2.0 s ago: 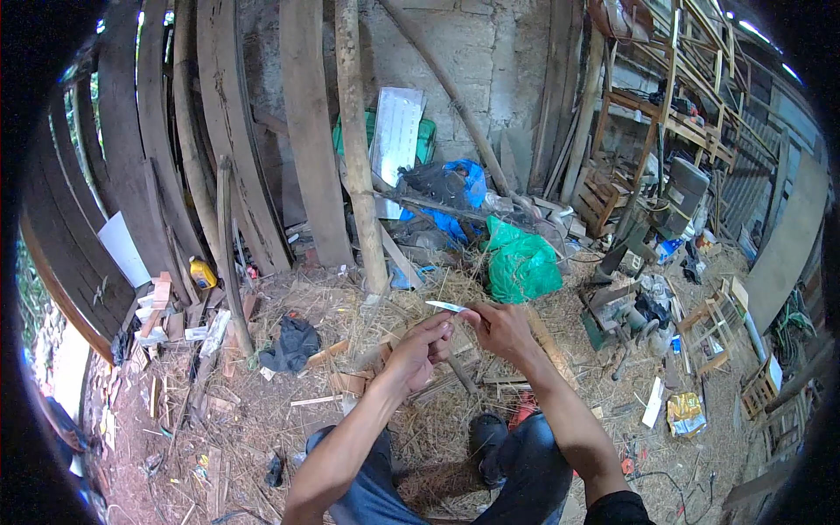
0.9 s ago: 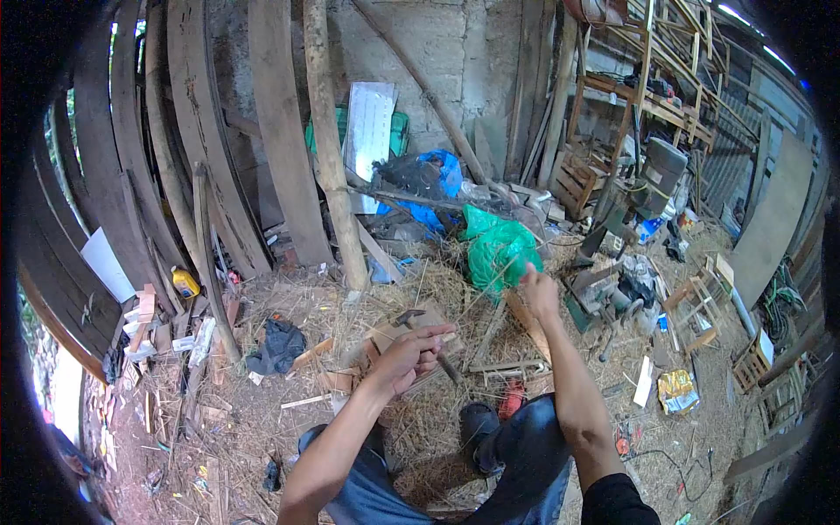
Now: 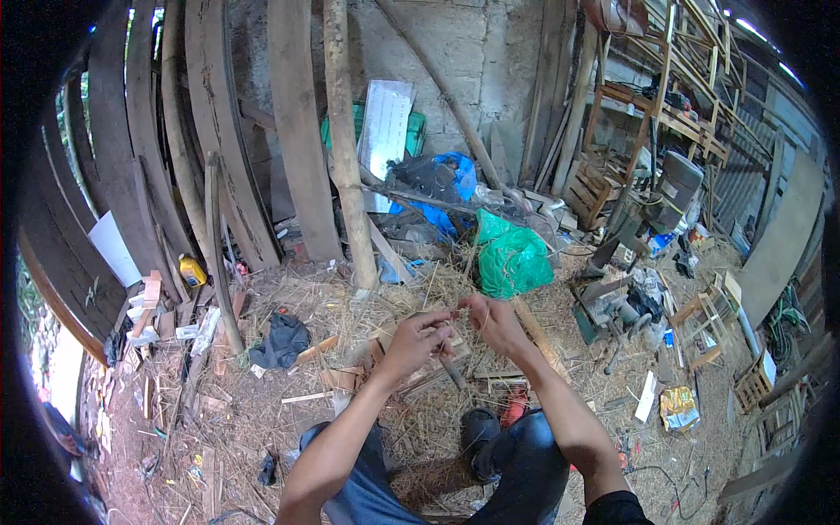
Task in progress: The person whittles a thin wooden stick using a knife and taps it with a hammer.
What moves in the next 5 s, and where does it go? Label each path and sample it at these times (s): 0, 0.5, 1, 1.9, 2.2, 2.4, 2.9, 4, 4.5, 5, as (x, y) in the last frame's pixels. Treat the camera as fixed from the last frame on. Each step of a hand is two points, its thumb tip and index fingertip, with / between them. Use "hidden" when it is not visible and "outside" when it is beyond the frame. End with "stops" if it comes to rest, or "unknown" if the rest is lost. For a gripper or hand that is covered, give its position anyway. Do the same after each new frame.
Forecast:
knife with dark handle: (467, 308) (449, 323) (448, 324) (454, 317) (476, 295) (463, 308) (491, 288) (473, 302) (442, 306) (439, 300)
thin wooden stick: (451, 316) (437, 328) (436, 328) (441, 329) (453, 321) (451, 328) (450, 324) (438, 318) (417, 307) (416, 306)
left hand: (447, 329)/(454, 317) (436, 330)/(442, 313) (435, 328)/(442, 314) (443, 328)/(449, 321) (446, 333)/(451, 322) (446, 338)/(452, 329) (437, 342)/(443, 337) (438, 325)/(440, 325) (418, 319)/(416, 318) (416, 316)/(414, 315)
right hand: (471, 301)/(468, 306) (452, 324)/(458, 324) (450, 327)/(461, 330) (456, 321)/(465, 325) (478, 298)/(487, 304) (465, 310)/(475, 315) (490, 292)/(496, 299) (454, 298)/(453, 307) (439, 298)/(436, 295) (439, 303)/(438, 287)

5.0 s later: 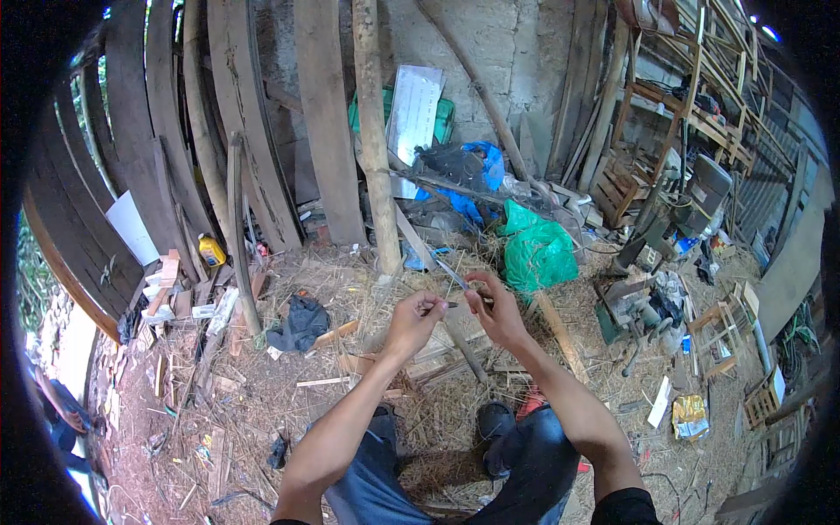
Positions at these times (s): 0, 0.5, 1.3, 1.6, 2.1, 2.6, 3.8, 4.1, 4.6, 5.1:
knife with dark handle: (470, 290) (495, 267) (482, 299) (475, 299) (478, 296) (499, 285) (483, 316) (495, 318) (528, 305) (487, 318)
left hand: (445, 306)/(444, 304) (456, 305)/(456, 308) (450, 308)/(448, 302) (452, 302)/(457, 303) (460, 308)/(465, 310) (464, 305)/(466, 305) (464, 314)/(468, 321) (471, 317)/(471, 320) (448, 314)/(448, 313) (466, 312)/(468, 304)
right hand: (470, 294)/(470, 277) (488, 279)/(491, 268) (468, 299)/(468, 293) (476, 292)/(471, 280) (478, 300)/(480, 278) (493, 284)/(495, 270) (482, 309)/(476, 311) (490, 306)/(486, 308) (527, 285)/(519, 287) (481, 303)/(474, 304)

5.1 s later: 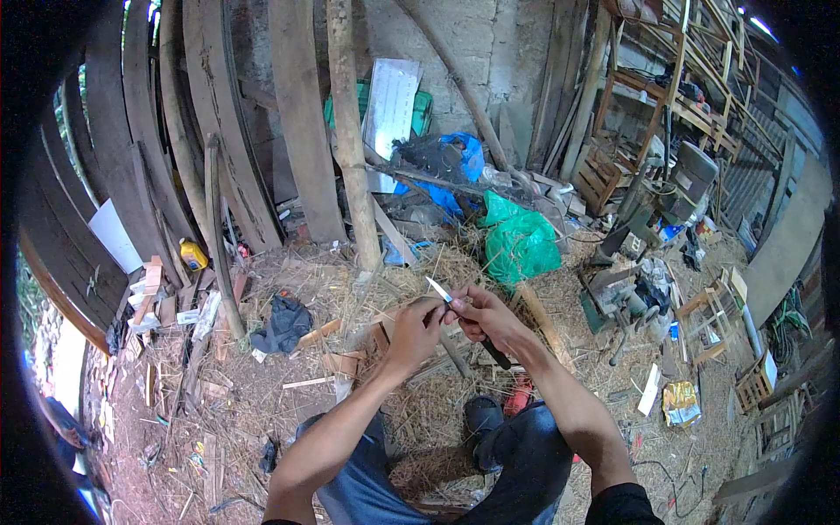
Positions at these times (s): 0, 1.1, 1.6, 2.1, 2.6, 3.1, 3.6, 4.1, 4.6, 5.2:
knife with dark handle: (465, 315) (469, 319) (487, 300) (468, 310) (485, 295) (464, 314) (454, 319) (486, 305) (461, 321) (491, 293)
thin wooden stick: (432, 291) (427, 287) (422, 295) (425, 289) (422, 290) (425, 286) (421, 293) (414, 297) (413, 301) (417, 288)
left hand: (442, 309)/(444, 301) (440, 311)/(445, 316) (441, 317)/(441, 321) (430, 310)/(432, 308) (440, 311)/(442, 306) (438, 308)/(439, 305) (437, 311)/(438, 310) (431, 322)/(431, 322) (438, 324)/(440, 326) (423, 302)/(427, 305)
right hand: (457, 300)/(450, 301) (465, 301)/(457, 299) (481, 290)/(479, 296) (464, 301)/(455, 289) (479, 282)/(474, 287) (459, 294)/(449, 290) (446, 304)/(445, 314) (481, 289)/(478, 299) (454, 310)/(455, 321) (483, 277)/(475, 282)

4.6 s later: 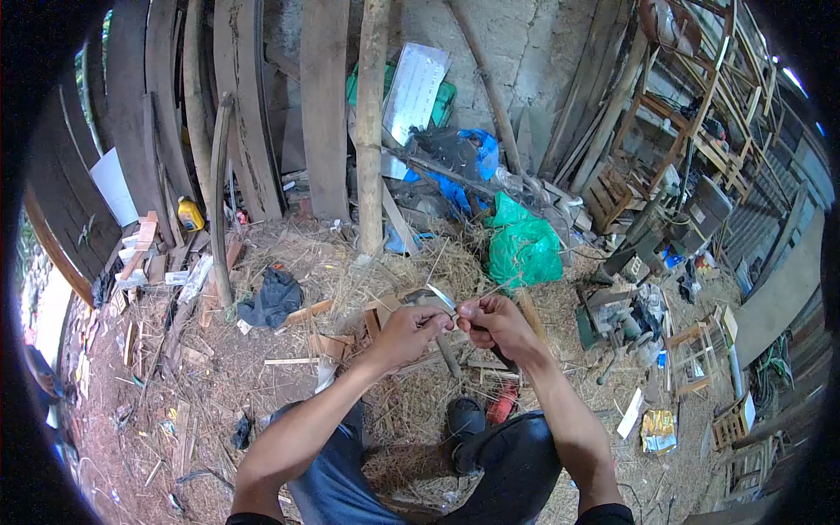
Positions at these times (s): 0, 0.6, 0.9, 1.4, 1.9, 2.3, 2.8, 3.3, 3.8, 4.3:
knife with dark handle: (470, 322) (503, 297) (478, 304) (502, 294) (458, 309) (459, 305) (502, 294) (520, 285) (506, 296) (468, 296)
thin wooden stick: (421, 294) (428, 281) (428, 278) (449, 309) (438, 311) (439, 307) (453, 307) (456, 311) (456, 309) (431, 328)
left hand: (445, 322)/(446, 325) (432, 296)/(435, 300) (437, 291)/(442, 291) (450, 316)/(459, 308) (439, 307)/(447, 304) (440, 307)/(440, 308) (447, 306)/(449, 306) (447, 315)/(450, 315) (451, 311)/(455, 312) (445, 300)/(453, 294)
right hand: (464, 310)/(464, 321) (498, 279)/(488, 284) (462, 291)/(460, 280) (500, 271)/(487, 272) (458, 309)/(456, 302) (458, 306)/(459, 303) (489, 285)/(490, 283) (517, 273)/(511, 273) (512, 266)/(495, 262) (465, 301)/(467, 292)

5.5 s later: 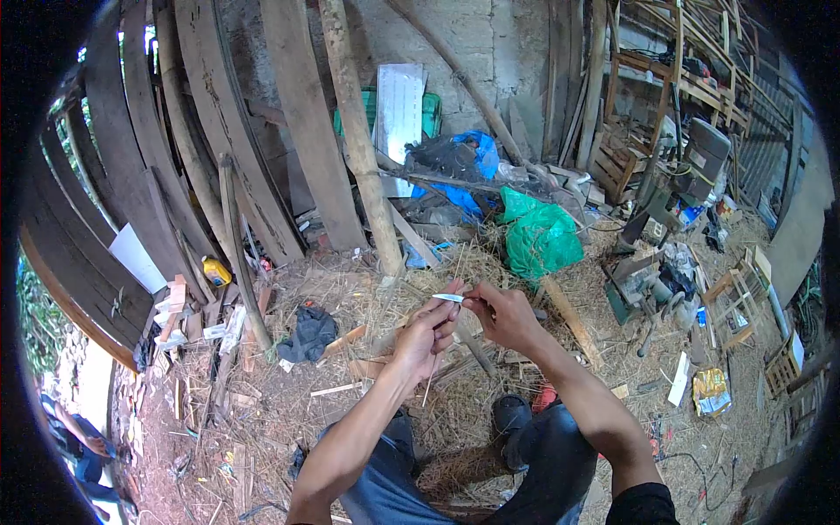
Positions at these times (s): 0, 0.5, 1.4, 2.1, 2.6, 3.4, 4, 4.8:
knife with dark handle: (470, 302) (513, 285) (472, 300) (479, 297) (523, 273) (509, 277) (486, 289) (488, 290)
left hand: (449, 303)/(457, 284) (456, 314)/(463, 293) (455, 312)/(463, 294) (458, 314)/(462, 296) (461, 319)/(467, 300) (467, 325)/(473, 308) (461, 318)/(468, 300) (465, 318)/(471, 313)
right hand: (470, 305)/(476, 299) (504, 281)/(509, 281) (477, 299)/(481, 297) (480, 300)/(486, 297) (516, 267)/(522, 270) (502, 275)/(512, 275) (495, 292)/(490, 292) (489, 291)/(487, 292)

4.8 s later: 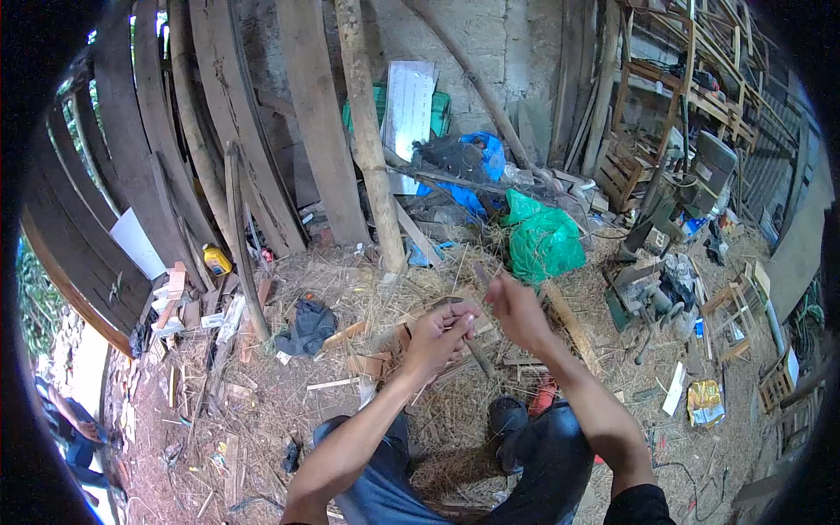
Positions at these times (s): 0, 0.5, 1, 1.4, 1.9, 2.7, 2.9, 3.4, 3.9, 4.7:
knife with dark handle: (495, 290) (470, 304) (478, 300) (470, 306) (477, 302) (485, 293) (487, 293) (469, 308) (480, 296) (485, 296)
left hand: (472, 318)/(477, 313) (462, 313)/(469, 309) (462, 315)/(469, 314) (462, 314)/(467, 313) (460, 317)/(464, 316) (461, 315)/(468, 317) (463, 315)/(468, 314) (459, 313)/(464, 312) stops
right hand: (496, 292)/(494, 293) (479, 305)/(481, 306) (486, 298)/(485, 305) (483, 305)/(482, 303) (483, 301)/(483, 308) (488, 292)/(488, 299) (491, 294)/(493, 299) (482, 305)/(482, 304) (483, 294)/(484, 299) (482, 306)/(480, 306)

